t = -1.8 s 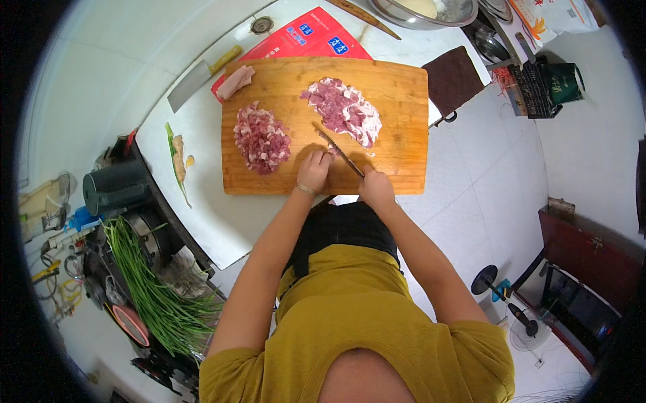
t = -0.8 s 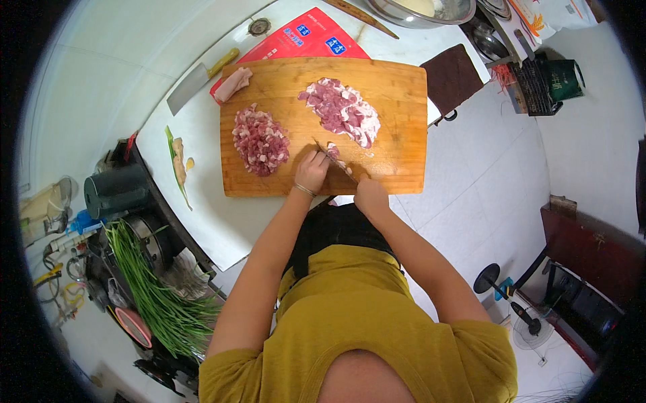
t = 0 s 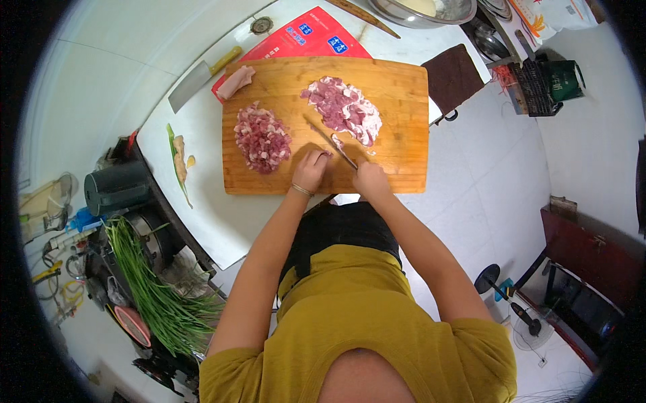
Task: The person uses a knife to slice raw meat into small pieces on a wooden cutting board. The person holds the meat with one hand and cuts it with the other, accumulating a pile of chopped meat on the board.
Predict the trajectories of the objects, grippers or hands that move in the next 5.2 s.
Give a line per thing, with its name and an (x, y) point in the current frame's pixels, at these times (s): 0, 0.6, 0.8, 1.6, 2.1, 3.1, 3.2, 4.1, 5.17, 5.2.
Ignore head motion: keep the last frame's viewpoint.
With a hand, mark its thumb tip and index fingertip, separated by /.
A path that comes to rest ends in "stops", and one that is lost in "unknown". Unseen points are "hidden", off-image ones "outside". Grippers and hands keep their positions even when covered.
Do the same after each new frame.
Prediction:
dark-bladed kitchen knife: (336, 147) (337, 165) (316, 144) (326, 157) (326, 156) (329, 141) (333, 141) (328, 162) (337, 149) (338, 148)
right hand: (358, 172)/(361, 169) (360, 187)/(362, 183) (342, 170)/(345, 168) (354, 183)/(357, 180) (350, 184)/(353, 180) (350, 168)/(353, 165) (355, 167)/(358, 163) (353, 187)/(357, 183) (359, 177)/(362, 175) (359, 175)/(362, 173)

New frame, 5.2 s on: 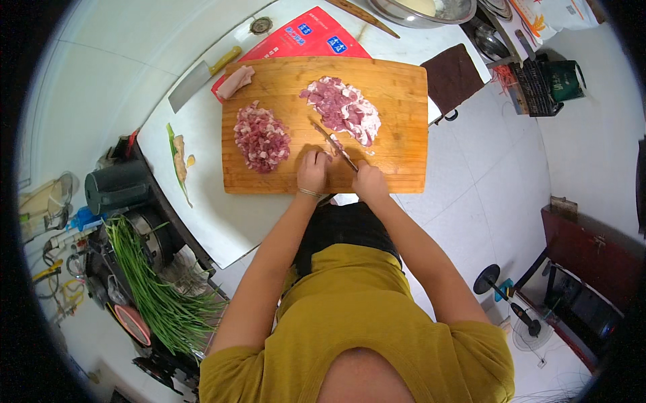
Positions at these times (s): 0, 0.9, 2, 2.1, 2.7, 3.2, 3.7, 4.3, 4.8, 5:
dark-bladed kitchen knife: (336, 147) (319, 149) (314, 149) (328, 163) (352, 147) (351, 145) (372, 140) (373, 135) (367, 142) (354, 151)
small portion of raw pork slices: (331, 154) (328, 155) (326, 156) (330, 158) (337, 150) (274, 143) hidden hidden hidden hidden
left hand: (324, 161)/(323, 157) (322, 168)/(325, 159) (321, 168)/(322, 162) (317, 168)/(317, 162) (335, 147)/(334, 137) (286, 160)/(289, 149) (354, 167)/(360, 160) (314, 145)/(316, 132) (335, 161)/(335, 150) (327, 169)/(326, 155)
right hand: (358, 174)/(360, 173) (345, 176)/(347, 171) (340, 176)/(344, 171) (352, 187)/(356, 182) (366, 172)/(372, 171) (363, 170)/(369, 165) (378, 170)/(384, 166) (381, 165)/(387, 163) (378, 171)/(384, 168) (369, 177)/(375, 175)

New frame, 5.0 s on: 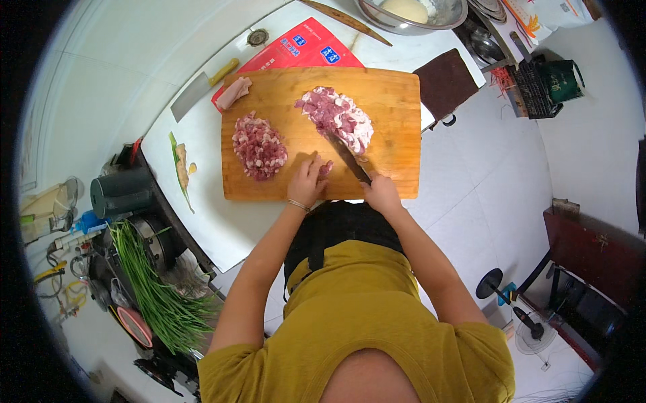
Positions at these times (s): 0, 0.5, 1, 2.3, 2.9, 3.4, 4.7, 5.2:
dark-bladed kitchen knife: (348, 158) (329, 164) (333, 167) (317, 159) (322, 164) (324, 160) (322, 172) (318, 168)
left hand: (323, 177)/(321, 163) (328, 177)/(333, 168) (325, 177)/(330, 169) (323, 178)/(328, 168) (320, 180)/(325, 171) (321, 181)/(326, 172) (319, 183)/(321, 174) (319, 183)/(319, 177)
right hand: (363, 184)/(370, 181) (356, 188)/(359, 184) (359, 191)/(361, 187) (342, 183)/(344, 178) (351, 187)/(352, 183) (347, 181)/(350, 180) (348, 196)/(350, 193) (342, 193)/(346, 190)

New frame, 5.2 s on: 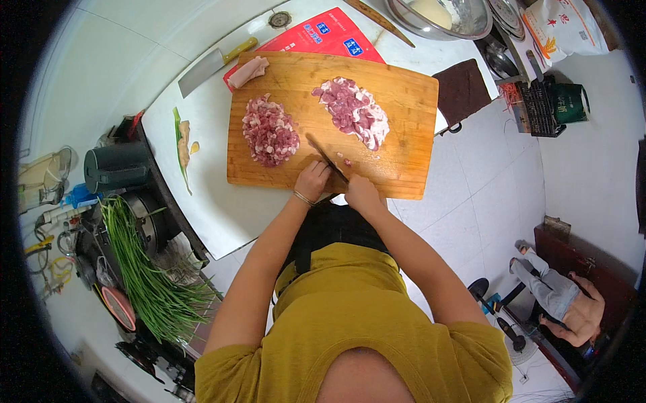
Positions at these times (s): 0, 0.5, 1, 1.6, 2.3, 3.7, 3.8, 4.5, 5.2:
dark-bladed kitchen knife: (328, 160) (364, 151) (367, 145) (380, 144) (372, 153) (339, 142) (331, 135) (343, 139) (330, 141)
small portion of raw pork slices: (333, 165) (342, 150) (287, 129) hidden hidden hidden hidden hidden hidden
small portion of raw pork slices: hidden hidden hidden (343, 123) (350, 142) (348, 151) (346, 149) (345, 159) (344, 153)
left hand: (327, 175)/(328, 169) (350, 163)/(350, 153) (295, 144)/(298, 133) (347, 135)/(346, 130) (342, 151)/(343, 146) (342, 164)/(345, 156) (342, 165)/(345, 157) (339, 172)/(343, 163) (339, 168)/(343, 158)
right hand: (349, 188)/(353, 186) (373, 176)/(378, 173) (376, 172)/(381, 166) (388, 174)/(392, 168) (381, 181)/(387, 176) (366, 168)/(366, 163) (359, 162)/(359, 157) (368, 166)/(370, 163) (356, 171)/(357, 166)

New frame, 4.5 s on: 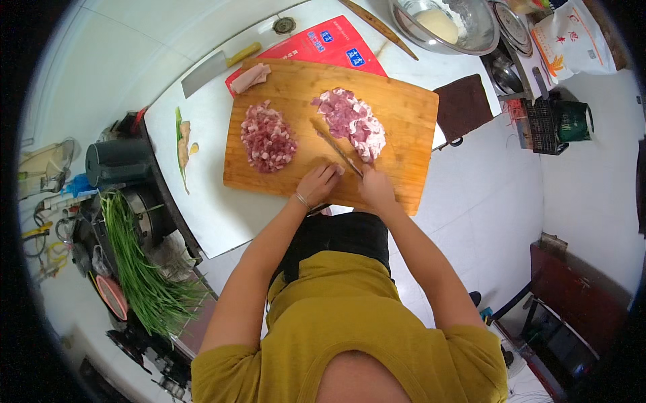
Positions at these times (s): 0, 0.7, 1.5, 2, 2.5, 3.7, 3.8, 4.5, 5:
dark-bladed kitchen knife: (339, 150) (327, 150) (333, 160) (340, 177) (337, 170) (338, 177) (335, 172) (321, 163) (319, 160)
right hand: (363, 178)/(365, 175) (351, 182)/(352, 177) (354, 186)/(358, 184) (359, 202)/(362, 197) (359, 196)/(362, 194) (357, 200)/(359, 197) (357, 200)/(359, 196) (343, 190)/(347, 188) (340, 190)/(344, 185)

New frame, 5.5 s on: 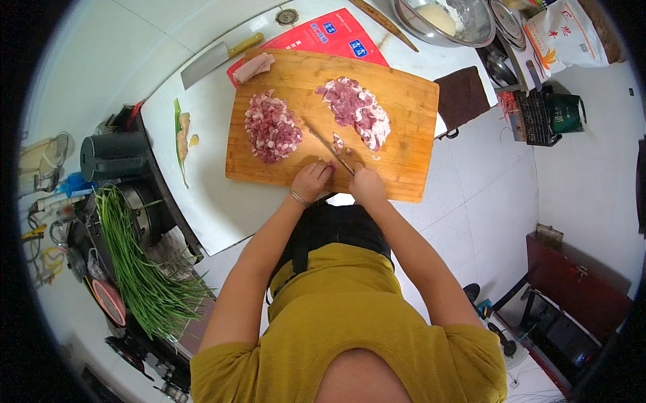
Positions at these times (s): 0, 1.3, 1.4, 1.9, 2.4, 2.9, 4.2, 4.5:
dark-bladed kitchen knife: (332, 151) (359, 157) (365, 157) (360, 151) (347, 151) (375, 159) (359, 161) (351, 157)
small portion of raw pork slices: (331, 164) (337, 150) (342, 150) (298, 132) hidden hidden hidden hidden
small portion of raw pork slices: hidden hidden hidden hidden hidden (325, 95) (332, 154) (338, 151)
left hand: (326, 177)/(331, 166) (328, 144)/(330, 136) (340, 148)/(343, 137) (303, 147)/(307, 133) (307, 140)/(310, 129) (326, 111)/(328, 99) (331, 173)/(333, 158) (331, 171)/(339, 160)
right hand: (354, 177)/(357, 174) (374, 184)/(378, 183) (378, 183)/(383, 181) (372, 179)/(377, 176) (366, 177)/(372, 176) (386, 187)/(391, 184) (375, 186)/(380, 186) (371, 184)/(375, 182)

